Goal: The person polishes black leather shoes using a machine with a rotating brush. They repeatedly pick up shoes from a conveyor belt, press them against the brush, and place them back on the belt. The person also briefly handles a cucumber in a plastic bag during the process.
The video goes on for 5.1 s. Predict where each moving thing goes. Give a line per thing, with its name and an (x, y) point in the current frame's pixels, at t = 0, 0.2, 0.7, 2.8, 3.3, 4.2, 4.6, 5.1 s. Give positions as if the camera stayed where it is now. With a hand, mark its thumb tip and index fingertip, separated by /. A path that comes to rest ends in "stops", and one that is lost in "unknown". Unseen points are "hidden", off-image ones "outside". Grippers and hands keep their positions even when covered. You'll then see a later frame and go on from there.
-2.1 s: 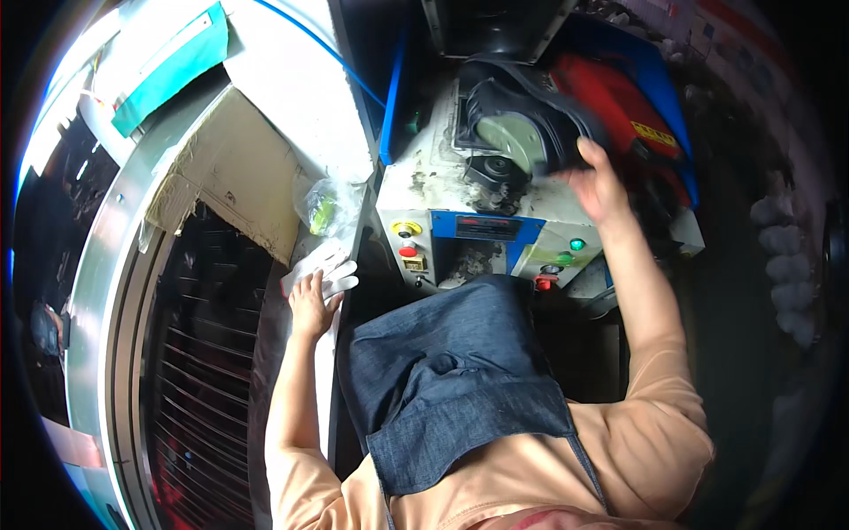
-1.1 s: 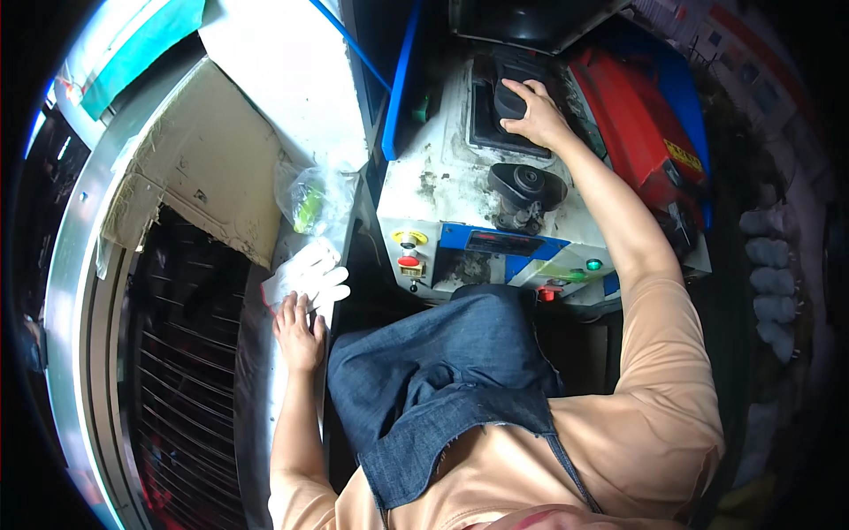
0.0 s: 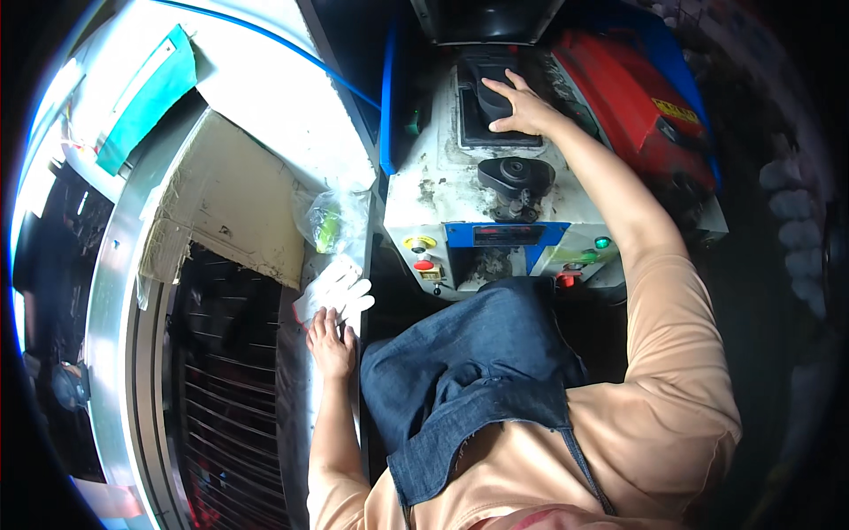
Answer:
black leather shoe: hidden hidden hidden (638, 115) (638, 115) (638, 115) (621, 102) (648, 115)
right hand: (494, 126)/(483, 81) (518, 141)/(516, 108) (490, 233)/(497, 221) (548, 289)/(546, 282) (565, 262)/(563, 262) (660, 147)/(662, 131) (625, 127)/(639, 95) (689, 149)/(682, 125)

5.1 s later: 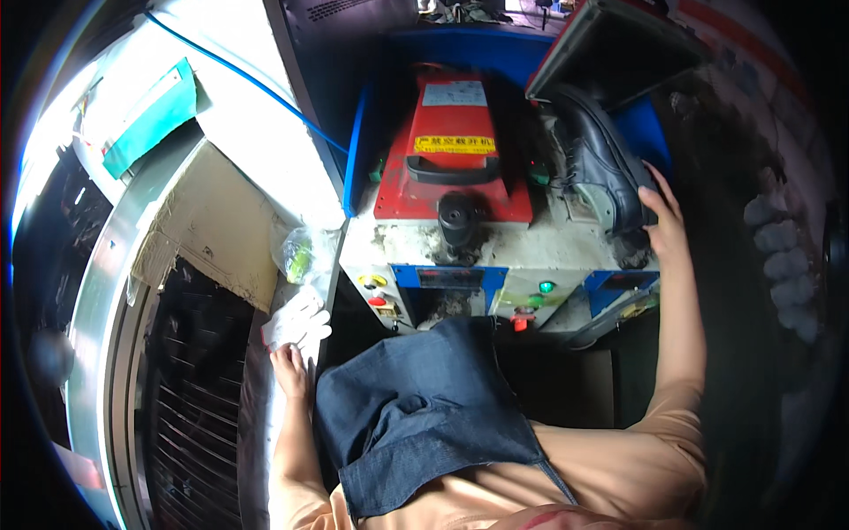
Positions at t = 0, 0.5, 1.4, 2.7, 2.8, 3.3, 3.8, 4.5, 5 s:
black leather shoe: (604, 162) (431, 333) (442, 385) (457, 365) (453, 365) (445, 362) (443, 362) (433, 359) (433, 363)
left hand: (299, 350)/(293, 344) (361, 339)/(395, 289) (465, 391)/(429, 332) (487, 370)/(445, 320) (481, 366)/(442, 318) (465, 358)/(433, 315) (456, 355)/(430, 312) (435, 352)/(419, 308) (435, 357)/(414, 314)
right hand: (643, 192)/(640, 169) (516, 384)/(487, 341) (451, 346)/(439, 327) (470, 309)/(454, 306) (466, 307)/(448, 302) (463, 311)/(435, 293) (456, 314)/(430, 294) (447, 318)/(425, 300) (461, 328)/(442, 303)

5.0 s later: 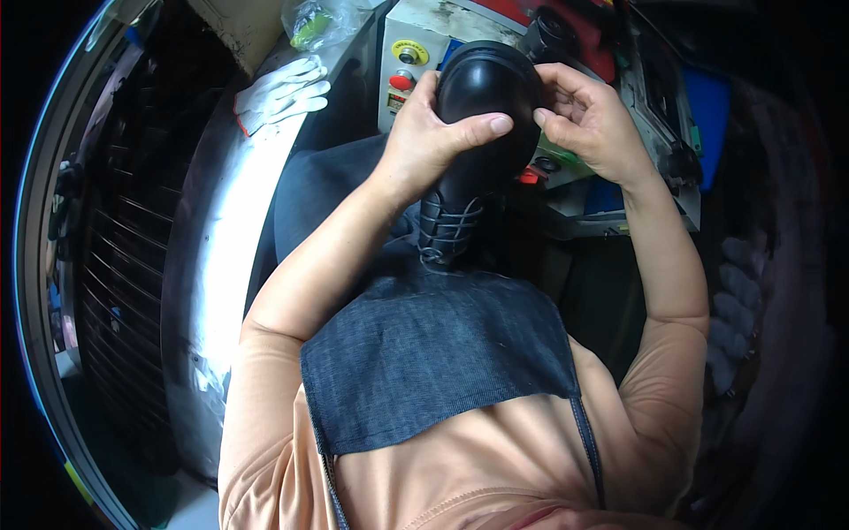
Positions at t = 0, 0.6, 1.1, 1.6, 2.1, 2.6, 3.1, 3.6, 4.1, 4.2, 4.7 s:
black leather shoe: (475, 148) (497, 169) (493, 170) (460, 149) (440, 143) (435, 138) (436, 117) (237, 168) (118, 386) (119, 389) hidden
left hand: (511, 126)/(473, 84) (488, 104)/(489, 81) (489, 100)/(486, 80) (474, 151)/(439, 69) (443, 123)/(418, 68) (443, 121)/(423, 70) (426, 91)/(376, 62) (215, 221)/(233, 179) (123, 383)/(125, 370) (129, 393)/(128, 387) (122, 347)/(108, 360)
right hand: (538, 115)/(520, 82) (589, 95)/(528, 80) (589, 87)/(524, 79) (538, 123)/(514, 103) (487, 103)/(487, 80) (482, 97)/(479, 77) (492, 129)/(467, 131) (290, 131)/(281, 141) (339, 122)/(329, 134) (343, 118)/(334, 130) (306, 203)/(286, 182)

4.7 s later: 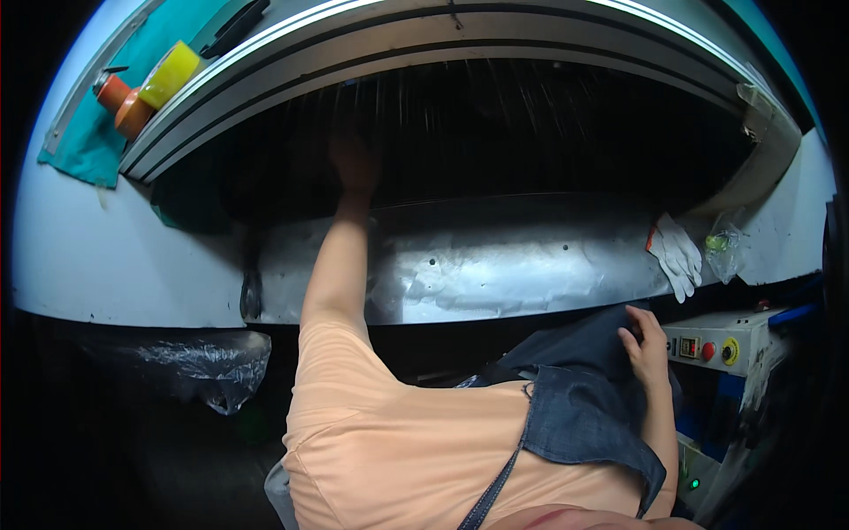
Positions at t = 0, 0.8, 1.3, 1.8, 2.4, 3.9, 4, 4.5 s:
black leather shoe: hidden (429, 104) (636, 281) (675, 458) hidden hidden hidden hidden
left hand: (376, 136)/(352, 117) (458, 96)/(436, 90) (624, 324)/(660, 261) (666, 443)/(678, 497) (669, 299)/(687, 284) (687, 332)/(695, 331) (684, 408)/(688, 409) (663, 465)/(667, 461)
right hand: (621, 336)/(629, 310) (564, 294)/(573, 267) (722, 342)/(675, 308) (671, 478)/(662, 448) unknown

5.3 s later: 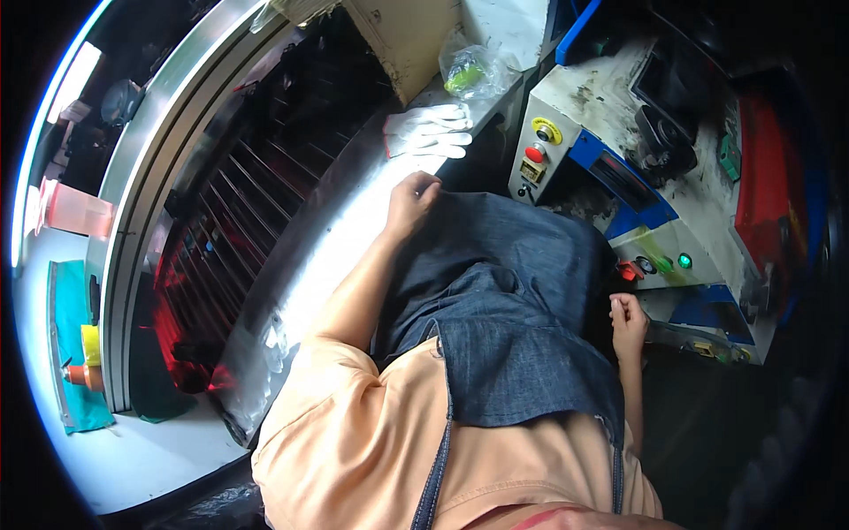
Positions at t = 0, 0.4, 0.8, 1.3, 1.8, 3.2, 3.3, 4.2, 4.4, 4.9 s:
green cucumber: (464, 78) (464, 78) (464, 78) (464, 78) (464, 78) (464, 78) (464, 78) (464, 78) (464, 78) (479, 66)
clear plastic bag: (475, 70) (475, 70) (475, 70) (475, 70) (475, 70) (475, 70) (475, 70) (474, 78) (483, 72) (489, 82)
left hand: (436, 186)/(436, 183) (390, 178)/(397, 171) (393, 179)/(397, 170) (392, 180)/(397, 174) (393, 180)/(396, 176) (414, 160)/(415, 152) (449, 108)/(450, 98) (446, 99)/(447, 100) (458, 67)/(462, 67) (468, 72)/(464, 69)
right hand: (613, 302)/(611, 300) (549, 273)/(551, 272) (548, 272)/(550, 273) (552, 275)/(554, 275) (549, 274)/(553, 275) (552, 273)/(555, 274) (552, 273)/(554, 273) (561, 272)/(562, 272) stops

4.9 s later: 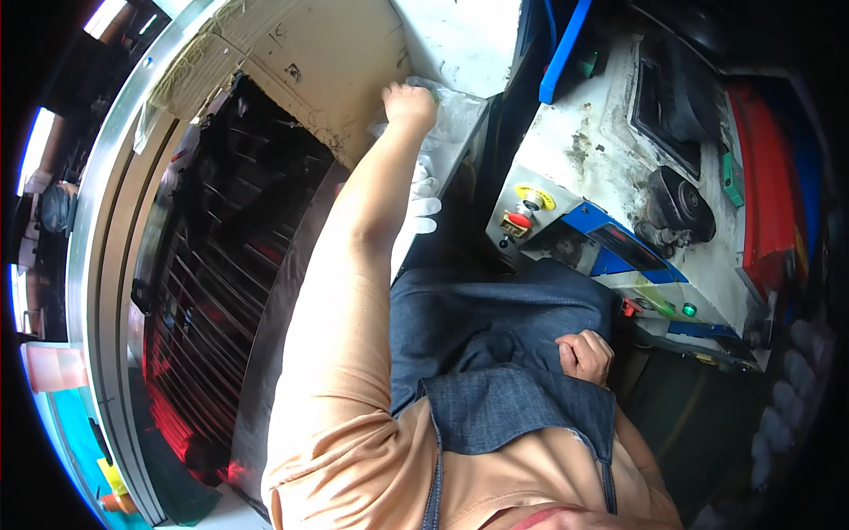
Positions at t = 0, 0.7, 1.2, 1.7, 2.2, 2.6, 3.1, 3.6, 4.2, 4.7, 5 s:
green cucumber: (432, 97) (414, 83) (393, 82) (351, 108) (320, 132) (321, 148) (343, 123) (424, 92) (427, 114) stops
clear plastic bag: (448, 117) (432, 123) (432, 123) (420, 123) (409, 106) (402, 102) (439, 105) (451, 94) (432, 108) stops
left hand: (421, 107)/(416, 102) (421, 107)/(402, 79) (406, 95)/(388, 77) (368, 121)/(348, 105) (339, 146)/(317, 128) (343, 164)/(319, 143) (360, 128)/(341, 119) (433, 90)/(413, 93) (427, 98)/(413, 103) (341, 252)/(341, 251) (287, 297)/(327, 284)
right hand: (564, 345)/(564, 343) (560, 342)/(561, 341) (558, 340)/(558, 337) (444, 171)/(455, 136) (422, 103)/(427, 94) (413, 86)/(416, 73) (448, 87)/(458, 91) (454, 94)/(462, 95) (468, 167)/(461, 147) (576, 321)/(575, 305) (562, 322)/(563, 309)

